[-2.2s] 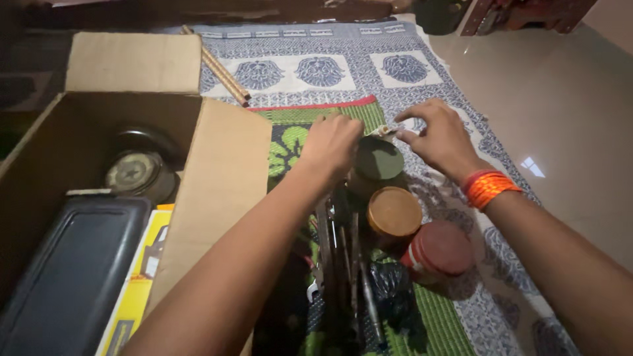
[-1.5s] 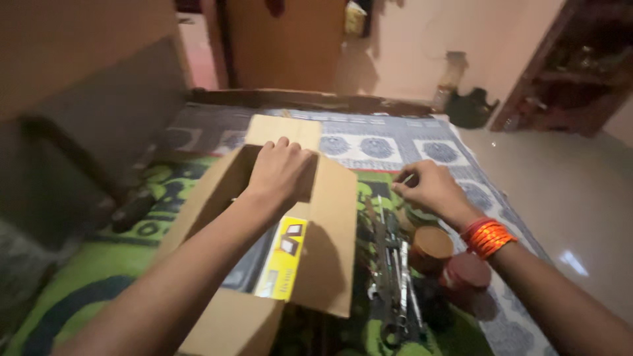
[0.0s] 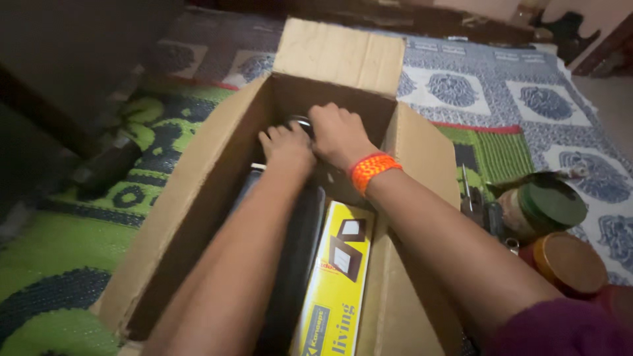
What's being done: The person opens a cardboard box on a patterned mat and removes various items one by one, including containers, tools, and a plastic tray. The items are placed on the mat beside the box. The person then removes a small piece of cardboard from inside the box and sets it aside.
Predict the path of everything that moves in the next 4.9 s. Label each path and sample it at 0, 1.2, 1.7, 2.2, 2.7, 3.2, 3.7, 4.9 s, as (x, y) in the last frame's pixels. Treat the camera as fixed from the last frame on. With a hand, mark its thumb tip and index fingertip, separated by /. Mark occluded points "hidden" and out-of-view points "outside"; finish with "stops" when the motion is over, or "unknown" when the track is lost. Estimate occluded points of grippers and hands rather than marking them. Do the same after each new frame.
round metal tin: (305, 133) outside (624, 260) (612, 262) stops
yellow product box: (338, 277) (338, 277) (338, 277) (338, 277) (338, 277) (333, 288) (350, 279) (358, 274)
left hand: (310, 150)/(290, 125) outside outside (553, 215)/(607, 157) (282, 262)/(245, 227) (279, 237)/(252, 212) (372, 294)/(328, 255) (354, 243)/(325, 249)
right hand: (318, 141)/(320, 127) outside outside outside (405, 283)/(416, 237) (323, 300)/(344, 229) (330, 201)/(345, 174) (366, 137)/(347, 152)

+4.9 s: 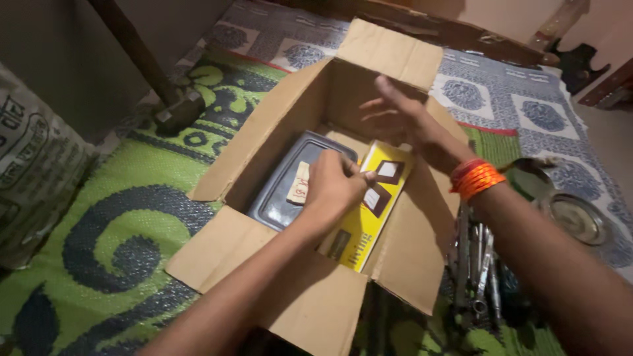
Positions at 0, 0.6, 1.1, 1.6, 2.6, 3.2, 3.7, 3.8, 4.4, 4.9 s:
yellow product box: (368, 206) (544, 120) (606, 160) (524, 104) (489, 126) stops
small card piece with red print: (300, 184) (300, 184) (300, 184) (300, 184) (300, 184) (297, 180) (358, 144) (404, 144) (626, 212) (595, 216)
left hand: (372, 171)/(349, 175) (529, 131)/(497, 85) (575, 154)/(565, 181) (566, 118)/(531, 124) (349, 80)/(349, 75) (251, 142)/(241, 141) (306, 121)/(301, 118) (386, 130)/(373, 127) (619, 235)/(596, 217) (584, 227)/(570, 215)
right hand: (393, 90)/(373, 111) (556, 129)/(565, 53) (613, 186)/outside (630, 160)/outside (477, 116)/(476, 113) (291, 204)/(290, 150) (353, 181)/(380, 118) (403, 183)/(436, 118) (621, 234)/outside (583, 229)/outside

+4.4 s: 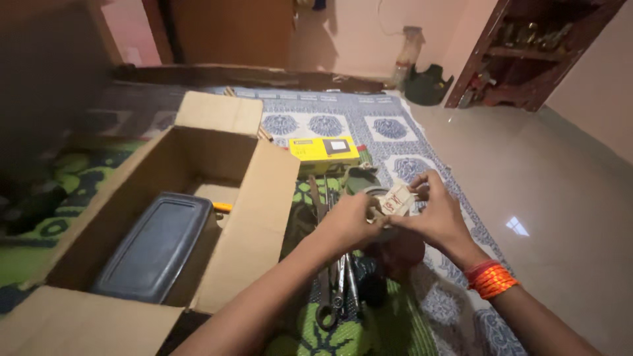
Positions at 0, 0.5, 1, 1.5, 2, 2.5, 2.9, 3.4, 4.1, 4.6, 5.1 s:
open cardboard box: (178, 227) (178, 227) (178, 227) (178, 227) (190, 239) (181, 233) (165, 238) (141, 229) (141, 229) (92, 211) (87, 200)
plastic container with dark grey lid: (156, 247) (156, 247) (156, 247) (156, 247) (168, 256) (135, 244) (108, 250) (119, 250) (265, 164) (304, 264) (245, 296)
small card piece with red print: (397, 201) (389, 208) (394, 212) (386, 211) (376, 210) stops
left hand: (385, 221)/(375, 211) (370, 222)/(363, 215) (326, 236)/(318, 227) (280, 246)/(275, 243) (91, 221)/(79, 215) (89, 228)/(87, 234) (99, 212)/(106, 218) (89, 275)/(130, 193) outside (102, 347)/(98, 328) (186, 316)/(160, 329)
right hand: (389, 219)/(415, 185) (386, 221)/(412, 192) (396, 223)/(413, 190) (303, 174)/(313, 168) (182, 204)/(211, 208) (149, 203)/(188, 191) (137, 233)/(166, 208) (100, 279)/(109, 188) (306, 169)/(343, 113) (328, 235)/(355, 191) (292, 288)/(302, 289)

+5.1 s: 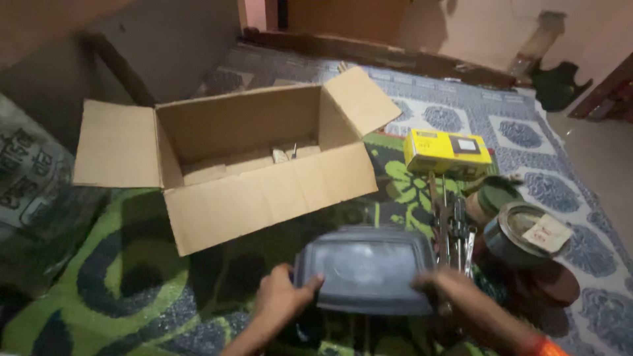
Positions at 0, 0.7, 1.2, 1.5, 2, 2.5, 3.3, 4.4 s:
open cardboard box: (252, 153) (252, 153) (252, 153) (250, 157) (266, 169) (274, 173) (271, 175) (268, 174)
plastic container with dark grey lid: (366, 271) (381, 280) (404, 264) (410, 264) (400, 257) stops
long thin hacksaw blade: hidden hidden hidden hidden (239, 222) (239, 222) (239, 222) (263, 238)
small pale cardboard scrap: (280, 155) (280, 155) (280, 155) (280, 155) (280, 155) (282, 194) hidden hidden
left hand: (321, 276)/(290, 278) (365, 329)/(338, 324) (402, 307)/(394, 302) (245, 210)/(237, 202) (269, 263)/(263, 260) (282, 263)/(260, 253) (283, 267)/(257, 251) (277, 261)/(261, 258)
right hand: (418, 278)/(420, 280) (425, 253)/(433, 235) (409, 217)/(413, 205) (411, 218)/(417, 203) (325, 175)/(339, 167) (297, 203)/(279, 193) (271, 206)/(275, 201) (296, 217)/(310, 209)

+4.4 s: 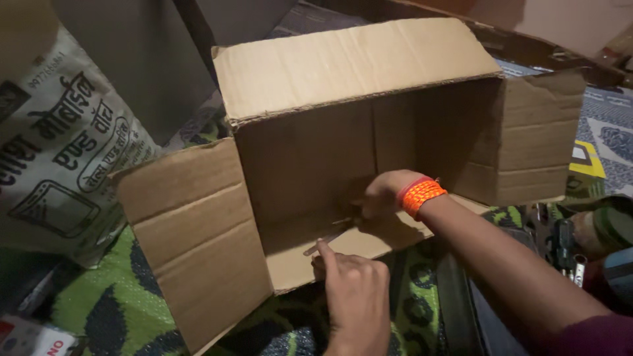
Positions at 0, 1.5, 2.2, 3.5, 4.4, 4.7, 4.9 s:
open cardboard box: (356, 168) (325, 165) (331, 195) (319, 178) (342, 178) stops
orange-handled screwdriver: hidden (565, 215) (545, 260) hidden hidden hidden hidden
long thin hacksaw blade: (331, 237) hidden hidden (380, 219) (414, 144) (441, 117) (521, 85)
left hand: (360, 275)/(340, 267) (394, 219)/(395, 213) (499, 261)/(486, 266) (275, 183)/(254, 184) (229, 143)/(208, 144) (274, 119)/(256, 119) (265, 109)/(253, 110)
right hand: (370, 219)/(383, 212) (548, 219)/(559, 211) (544, 245)/(564, 222) (370, 193)/(355, 179) (413, 157)/(417, 145) (427, 129)/(430, 119) (497, 87)/(492, 80)

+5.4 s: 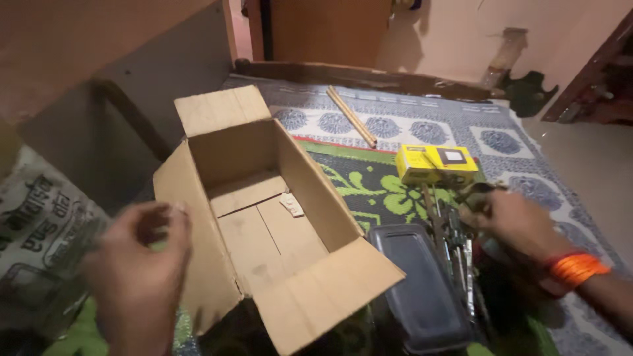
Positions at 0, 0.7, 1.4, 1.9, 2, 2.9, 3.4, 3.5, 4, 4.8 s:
open cardboard box: (262, 218) (262, 218) (262, 218) (272, 225) (264, 221) (261, 189) (266, 211) (266, 209) (266, 196) (265, 189)
long thin hacksaw blade: (455, 193) (462, 292) stops
left hand: (180, 215)/(164, 213) (261, 261)/(257, 259) (438, 350)/(429, 325) (235, 251)/(231, 281) (232, 258)/(232, 280) (207, 246)/(200, 230) (209, 243)/(212, 238) (210, 241)/(211, 238) (210, 245)/(210, 242) (208, 252)/(208, 238)
right hand: (471, 215)/(475, 211) (497, 265)/(503, 259) (499, 278)/(468, 272) (343, 226)/(353, 221) (336, 225)/(349, 223) (326, 229)/(330, 212) (330, 217)/(334, 206) (330, 216)/(334, 206) (332, 216)/(337, 206) (337, 221)/(340, 214)

